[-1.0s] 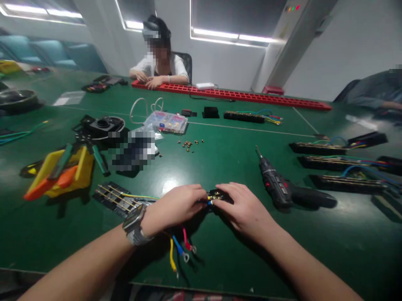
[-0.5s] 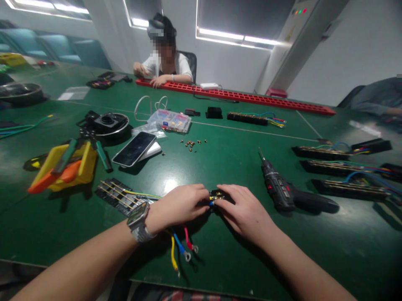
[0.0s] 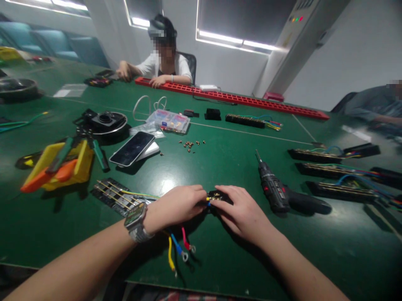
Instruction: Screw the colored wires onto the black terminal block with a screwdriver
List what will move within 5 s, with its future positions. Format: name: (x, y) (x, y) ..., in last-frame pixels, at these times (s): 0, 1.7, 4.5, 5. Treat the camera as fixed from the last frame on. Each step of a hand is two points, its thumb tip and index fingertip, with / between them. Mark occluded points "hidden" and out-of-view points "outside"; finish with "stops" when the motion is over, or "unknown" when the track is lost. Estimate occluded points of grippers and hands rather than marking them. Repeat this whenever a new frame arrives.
black cordless screwdriver: (283, 196) (345, 256) (244, 205) (268, 243)
left hand: (204, 207)/(203, 205) (204, 208)/(202, 204) (210, 215)/(205, 194) (212, 210)/(208, 198)
right hand: (223, 210)/(213, 200) (334, 267)/(297, 218) (252, 208)/(249, 209) (243, 229)/(248, 218)

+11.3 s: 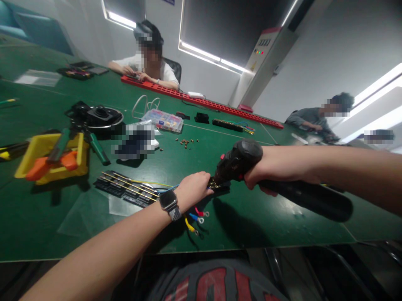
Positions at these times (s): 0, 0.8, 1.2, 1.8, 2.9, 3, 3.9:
black cordless screwdriver: (266, 175) (266, 175) (267, 174) (266, 174) (278, 181) (279, 181) (254, 178)
black terminal block with colored wires: (219, 186) (219, 187) (219, 187) (219, 186) (217, 188) (217, 187) (217, 171)
left hand: (212, 193)/(209, 182) (212, 193)/(209, 183) (212, 193)/(209, 183) (212, 193)/(209, 183) (212, 196)/(208, 185) (212, 195)/(207, 185) (197, 193)/(201, 189)

